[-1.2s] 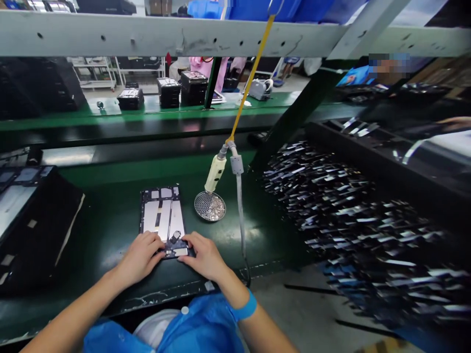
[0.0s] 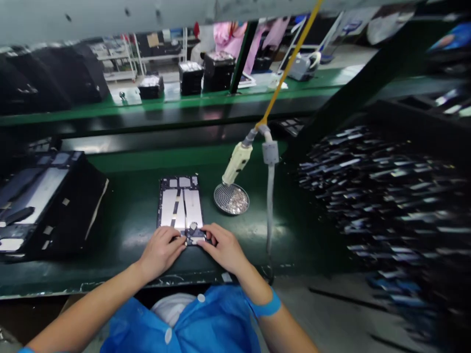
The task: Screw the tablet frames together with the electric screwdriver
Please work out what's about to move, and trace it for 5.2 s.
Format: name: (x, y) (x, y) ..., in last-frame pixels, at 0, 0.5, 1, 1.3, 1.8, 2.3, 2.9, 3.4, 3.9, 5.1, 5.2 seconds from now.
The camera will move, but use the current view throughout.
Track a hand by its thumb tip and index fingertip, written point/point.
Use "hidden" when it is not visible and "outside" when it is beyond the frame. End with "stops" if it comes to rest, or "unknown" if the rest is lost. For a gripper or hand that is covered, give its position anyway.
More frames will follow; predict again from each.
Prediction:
pale green electric screwdriver: (236, 163) (236, 163) (236, 163) (236, 163) (233, 153) (230, 172) (229, 173) (186, 165) (180, 171) (224, 173) (224, 174)
black tablet frame with silver panel: (181, 209) (179, 207) (179, 207) (180, 207) (185, 189) (187, 184) stops
left hand: (182, 245)/(187, 238) (178, 246)/(185, 241) (176, 246)/(184, 240) (173, 243)/(181, 239) (185, 216)/(189, 214) (187, 211)/(192, 209) stops
right hand: (200, 239)/(199, 231) (199, 240)/(199, 231) (199, 239)/(200, 231) (214, 223)/(215, 218) (221, 160)/(227, 158) (228, 184)/(233, 178) (228, 184)/(234, 179) (202, 182)/(207, 175) (191, 186)/(197, 181) (227, 185)/(232, 181) (227, 185)/(232, 182)

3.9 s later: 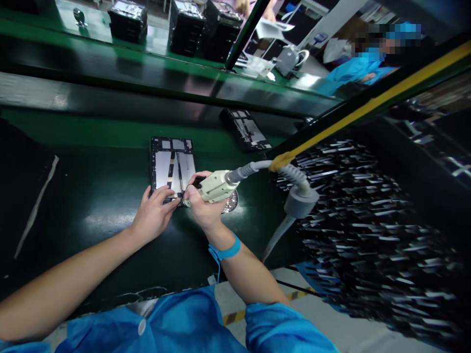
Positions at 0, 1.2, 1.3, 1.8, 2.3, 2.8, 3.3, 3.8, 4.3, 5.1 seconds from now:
pale green electric screwdriver: (214, 187) (267, 191) (267, 191) (282, 191) (200, 185) (192, 189) hidden hidden outside hidden
black tablet frame with silver panel: (173, 171) (172, 172) (172, 173) (175, 172) (174, 170) (175, 169) (165, 162) (133, 120) (106, 116) (106, 116)
black tablet frame with silver panel: (246, 129) (246, 129) (246, 129) (246, 129) (246, 129) (246, 129) (246, 129) (246, 129) (256, 121) (247, 259)
left hand: (174, 206)/(181, 202) (173, 208)/(180, 202) (174, 208)/(180, 202) (174, 208)/(180, 200) (175, 210)/(181, 198) (175, 210)/(181, 197) (165, 192)/(169, 184) (158, 148)/(158, 137) (195, 130)/(187, 126) (140, 196)/(129, 187)
right hand: (190, 185)/(196, 177) (231, 184)/(236, 180) (230, 184)/(235, 181) (236, 181)/(244, 175) (182, 184)/(189, 174) (179, 186)/(186, 177) (200, 186)/(206, 177) (242, 198)/(245, 190) (228, 212)/(230, 204) (240, 203)/(237, 193)

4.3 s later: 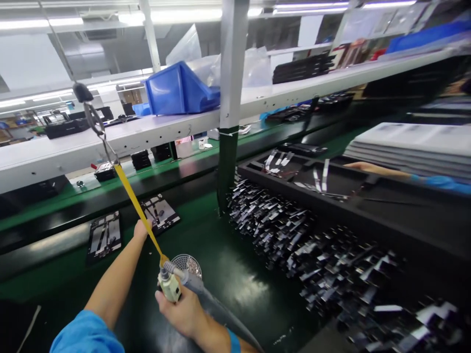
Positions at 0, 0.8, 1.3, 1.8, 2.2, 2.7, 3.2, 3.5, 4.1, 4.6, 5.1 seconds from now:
pale green electric screwdriver: (169, 286) (148, 322) outside outside outside outside outside outside outside outside (82, 278)
black tablet frame with silver panel: (159, 213) (117, 320) (106, 350) (106, 340) (106, 340) (106, 343) (105, 340) (103, 339) (102, 330) (103, 328) (116, 283)
left hand: (154, 221)/(149, 220) (96, 314)/(95, 307) outside outside/(109, 349) outside/(115, 344) outside/(118, 351) outside outside outside outside (130, 319)/(135, 314)
right hand: (159, 298)/(158, 288) (161, 284)/(161, 274) outside/(152, 323) outside/(145, 321) (150, 348)/(149, 322) (150, 346)/(150, 326) (149, 346)/(148, 327) (147, 346)/(148, 327) (145, 348)/(146, 329) (145, 348)/(147, 330) (150, 240)/(168, 222)

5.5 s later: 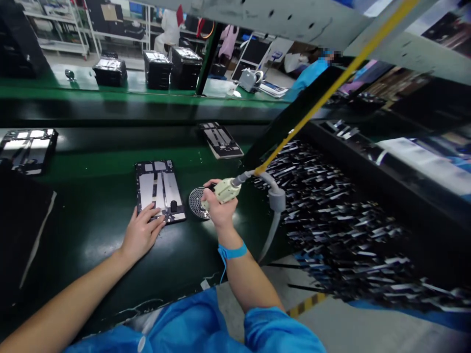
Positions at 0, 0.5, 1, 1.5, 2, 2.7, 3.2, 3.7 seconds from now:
pale green electric screwdriver: hidden (204, 189) (200, 190) (142, 193) (168, 193) (200, 191) (187, 193) (123, 197)
black tablet frame with silver panel: (159, 192) (158, 190) (155, 189) (147, 189) (154, 187) (158, 187) (149, 188) (141, 189)
right hand: (206, 188)/(209, 184) (206, 194)/(211, 190) (209, 191)/(212, 187) (169, 201)/(174, 193) (172, 203)/(176, 194) (208, 195)/(212, 193) (200, 195)/(205, 188) (164, 202)/(169, 193)

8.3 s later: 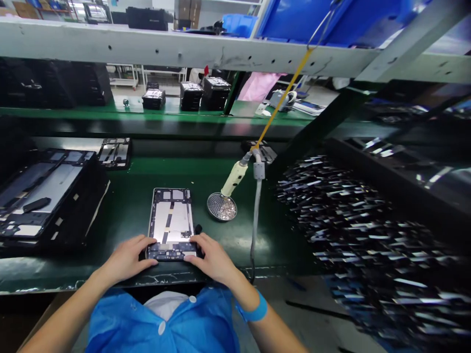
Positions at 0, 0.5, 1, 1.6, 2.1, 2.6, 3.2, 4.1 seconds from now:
pale green electric screwdriver: (234, 177) (234, 177) (234, 177) (234, 177) (234, 177) (234, 177) (243, 180) (258, 183)
silver-edged tablet frame with ribbon cable: (171, 224) (173, 225) (174, 224) (171, 221) (171, 221) (171, 223) (179, 207) (182, 212)
left hand: (154, 260)/(155, 245) (188, 241)/(188, 237) (181, 248)/(184, 243) (163, 256)/(173, 251) (163, 263)/(175, 260) (160, 261)/(171, 257) (175, 238)/(182, 234) (180, 242)/(186, 239)
right hand: (187, 258)/(189, 244) (193, 239)/(196, 242) (185, 246)/(187, 245) (181, 250)/(180, 244) (183, 247)/(184, 244) (197, 236)/(197, 237) unknown

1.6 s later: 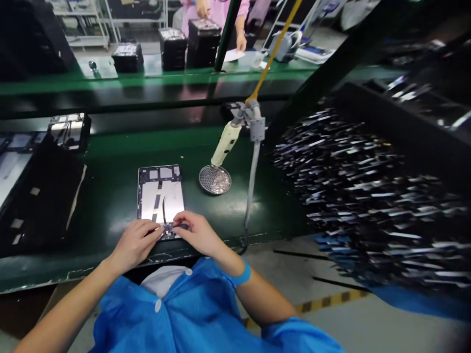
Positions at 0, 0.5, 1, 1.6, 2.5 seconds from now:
pale green electric screwdriver: (226, 143) (226, 143) (226, 143) (225, 148) (224, 155)
silver-edged tablet frame with ribbon cable: (161, 200) (161, 200) (162, 201) (170, 184) (174, 189)
left hand: (156, 235)/(167, 229) (157, 242)/(169, 237) (155, 240)/(166, 235) (169, 216)/(176, 210) (174, 219)/(180, 215)
right hand: (174, 227)/(174, 222) (176, 225)/(178, 221) (190, 211)/(191, 212) unknown

